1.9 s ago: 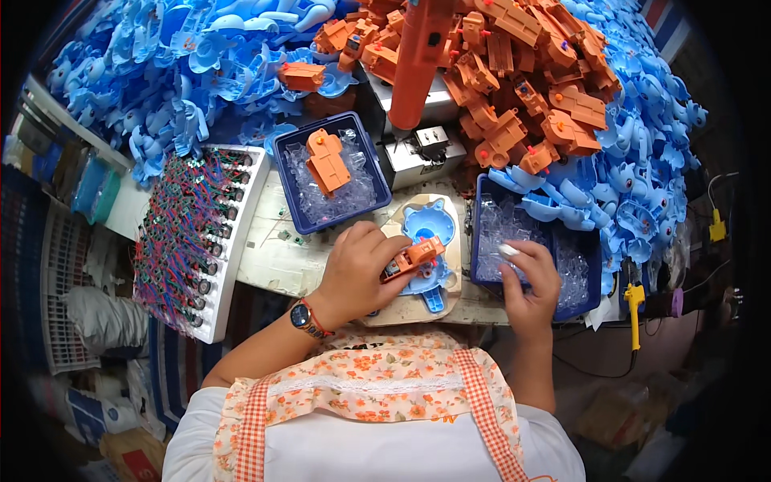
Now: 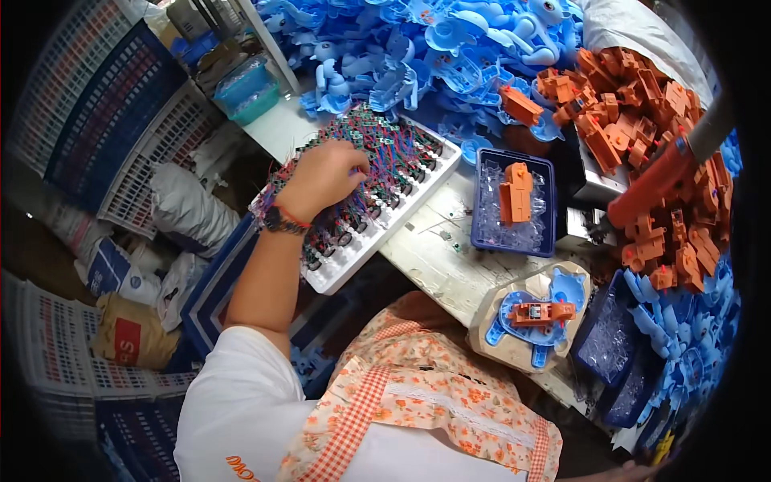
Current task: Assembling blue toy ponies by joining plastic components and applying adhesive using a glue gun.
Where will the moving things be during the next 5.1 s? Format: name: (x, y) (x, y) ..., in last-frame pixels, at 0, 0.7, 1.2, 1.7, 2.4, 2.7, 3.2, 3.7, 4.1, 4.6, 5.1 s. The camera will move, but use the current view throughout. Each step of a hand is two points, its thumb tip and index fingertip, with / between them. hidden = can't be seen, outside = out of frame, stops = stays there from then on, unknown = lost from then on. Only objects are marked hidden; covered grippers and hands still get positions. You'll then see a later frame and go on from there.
yellow soldering gun: (664, 447) (667, 416) (657, 386) (588, 234) (596, 244) (594, 255) (546, 239) (597, 259) (613, 262) (601, 250) (618, 293)
red and blue wire harness with speaker: hidden (383, 180) (447, 185) (482, 253) (515, 258) (515, 258) (494, 274) (531, 285) (546, 287) (537, 284) (496, 280)
red and blue wire harness with speaker: hidden hidden (484, 132) (426, 201) (442, 210) (454, 217) (435, 187) (406, 189) stops
left hand: (356, 176)/(359, 168) (377, 177)/(378, 169) (430, 200)/(433, 179) (473, 264)/(468, 245) (419, 215)/(426, 196) (435, 217)/(437, 206) (426, 196)/(425, 190) (517, 283)/(531, 276) (531, 291)/(539, 288) (522, 292)/(528, 285) (496, 280)/(500, 277)

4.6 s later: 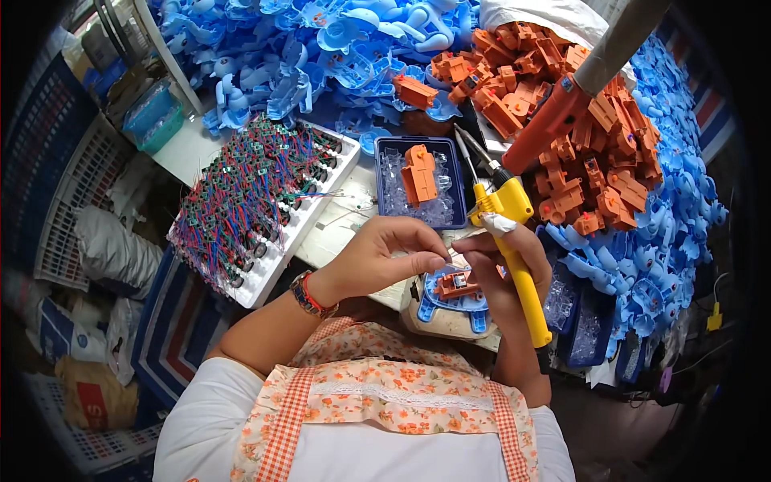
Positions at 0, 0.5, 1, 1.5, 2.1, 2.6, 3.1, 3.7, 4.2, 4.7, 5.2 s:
orange plastic gearbox: (458, 284) (458, 284) (471, 280) (466, 281) (471, 285) stops
yellow soldering gun: (504, 208) (530, 245) (528, 287) (506, 270) (519, 280) (519, 354) (484, 361) (480, 360) (482, 357) (496, 361) (508, 359)
red and blue wire harness with speaker: (452, 255) (412, 262) (435, 283) (435, 283) (440, 295) (437, 298) (441, 301) stops
left hand: (438, 266)/(443, 259) (413, 262)/(415, 258) (428, 296)/(428, 293) (432, 295)/(434, 290) (431, 305)/(434, 301) (424, 304)/(427, 304) stops
right hand: (467, 261)/(488, 227) (495, 289)/(504, 258) (500, 332)/(517, 296) (478, 308)/(494, 278) (504, 327)/(510, 287) (515, 385)/(551, 350) (467, 379)/(499, 370) (464, 378)/(494, 374) (465, 378)/(499, 365) (478, 380)/(516, 362) (498, 381)/(538, 356)

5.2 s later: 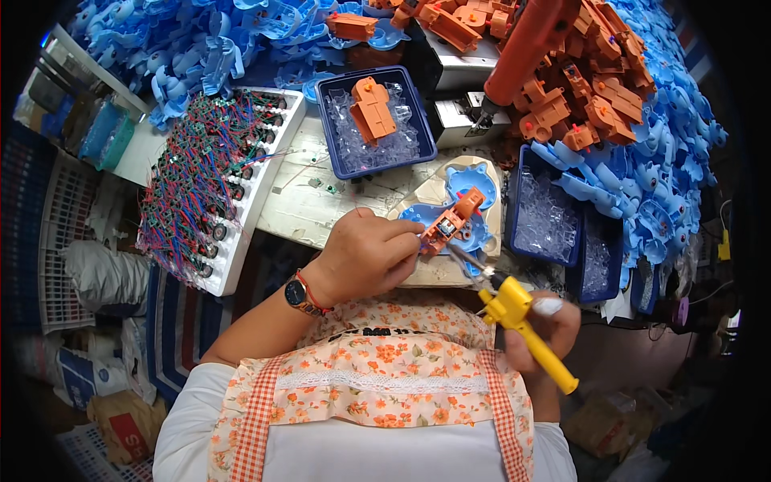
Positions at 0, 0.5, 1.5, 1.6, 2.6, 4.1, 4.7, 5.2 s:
yellow soldering gun: (510, 305) (542, 277) (507, 267) (507, 267) (513, 265) (535, 273) stops
red and blue wire harness with speaker: (422, 247) (417, 240) (428, 235) (428, 235) (426, 234) (374, 233) (376, 237) (393, 232)
left hand: (410, 252)/(407, 251) (416, 238)/(415, 235) (421, 241)/(416, 238) (421, 241)/(416, 238) (416, 238)/(412, 233) (368, 256)/(376, 244) (375, 261)/(376, 249) (403, 234)/(403, 224)
right hand: (501, 332)/(544, 298) (567, 279)/(572, 258) (510, 277)/(539, 261) (509, 277)/(539, 261) (515, 276)/(545, 260) (549, 291)/(571, 268) (546, 289)/(568, 268) (543, 290)/(566, 270)

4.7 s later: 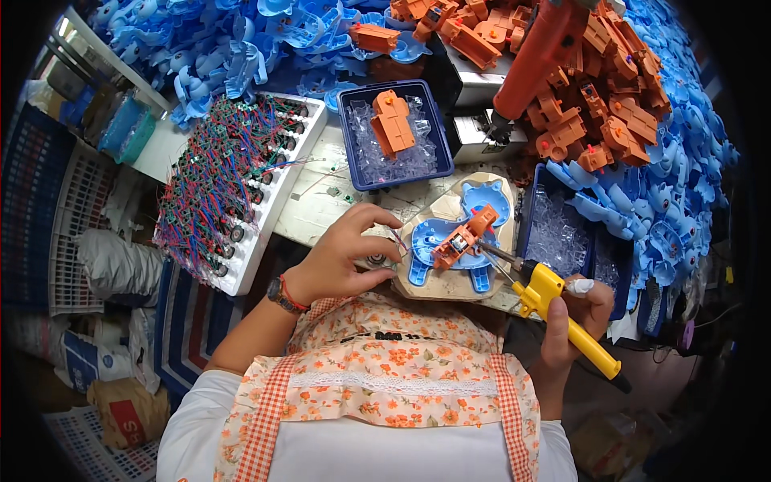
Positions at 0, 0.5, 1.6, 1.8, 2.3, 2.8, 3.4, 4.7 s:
orange plastic gearbox: (464, 237) (464, 237) (464, 237) (464, 237) (464, 237) (464, 237) (464, 237) (441, 241)
yellow soldering gun: (541, 292) (538, 294) (515, 313) (513, 312) (513, 313) (511, 315) (515, 314) (554, 300)
red and blue wire harness with speaker: (392, 248) (409, 245) (435, 261) (436, 261) (448, 259) (448, 259) (450, 258) hidden
left hand: (389, 272)/(391, 260) (418, 248)/(419, 238) (442, 259)/(446, 253) (442, 259)/(446, 253) (443, 259)/(445, 254) (445, 260)/(445, 254) (445, 260)/(445, 255) (443, 245)/(444, 241)
right hand: (553, 309)/(576, 289) (550, 309)/(573, 291) (514, 328)/(546, 316) (510, 329)/(544, 318) (513, 333)/(543, 318) (511, 334)/(540, 321) (514, 333)/(544, 319) (546, 314)/(575, 309)

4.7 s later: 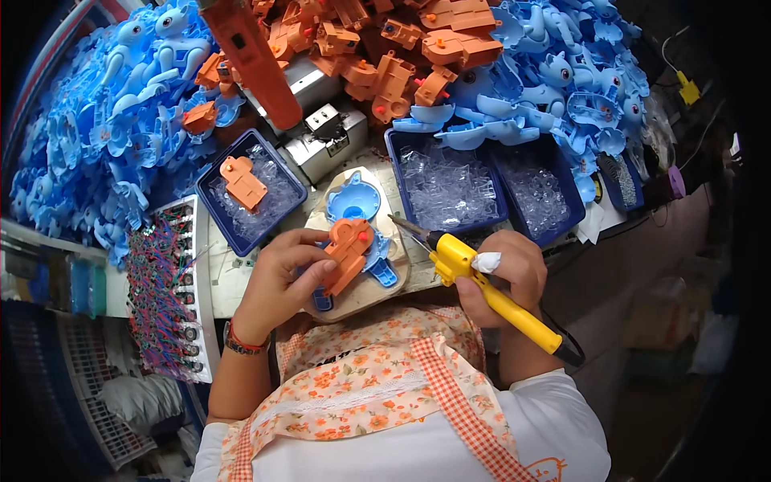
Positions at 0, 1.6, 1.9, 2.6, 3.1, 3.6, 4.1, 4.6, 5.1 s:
orange plastic gearbox: (345, 254) (351, 242) (353, 241) (352, 241) (352, 240) (352, 241) (353, 241) (351, 240) (346, 243)
yellow soldering gun: (455, 261) (437, 292) (434, 295) (435, 292) (433, 293) (437, 292) (434, 292) stops
left hand: (329, 264)/(330, 259) (360, 281)/(350, 281) (360, 284)/(351, 283) (359, 285)/(350, 282) (360, 285)/(351, 282) (359, 284)/(350, 281) (359, 285)/(351, 282) (357, 285)/(350, 279) (350, 274)/(343, 270)
right hand: (458, 278)/(483, 260) (446, 308)/(467, 286) (443, 315)/(462, 289) (444, 312)/(464, 288) (443, 310)/(461, 288) (444, 314)/(467, 286) (439, 311)/(465, 292) (442, 315)/(464, 288) (439, 310)/(460, 286)

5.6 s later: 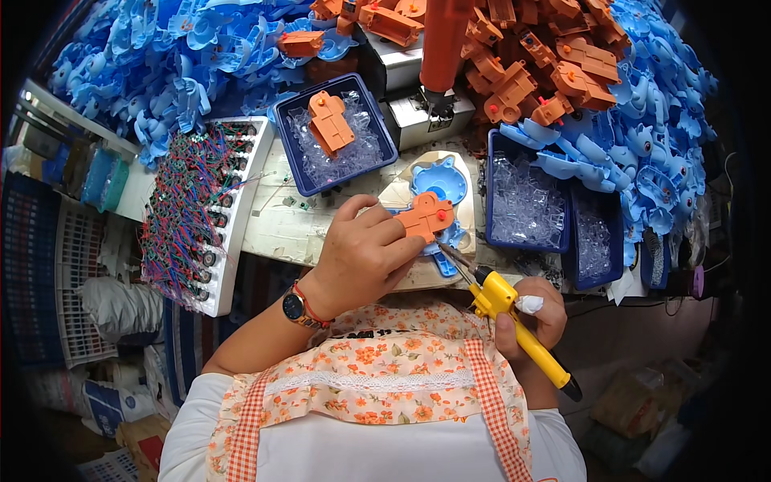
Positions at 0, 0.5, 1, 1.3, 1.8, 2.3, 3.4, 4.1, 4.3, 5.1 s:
orange plastic gearbox: (424, 219) (424, 219) (424, 218) (423, 218) (423, 218) (422, 218) (407, 220) (401, 227) (419, 227) (411, 232)
yellow soldering gun: (495, 296) (493, 295) (492, 294) (493, 294) (493, 293) (492, 294) (681, 296) (657, 261) (659, 273) (659, 273)
right hand: (492, 314)/(527, 299) (495, 316)/(524, 299) (492, 318)/(524, 299) (494, 319)/(525, 299) (494, 320)/(526, 300) (493, 321)/(524, 299) (676, 302)/(680, 307) (643, 264)/(659, 269) (651, 279)/(654, 281) (452, 237)/(417, 203)

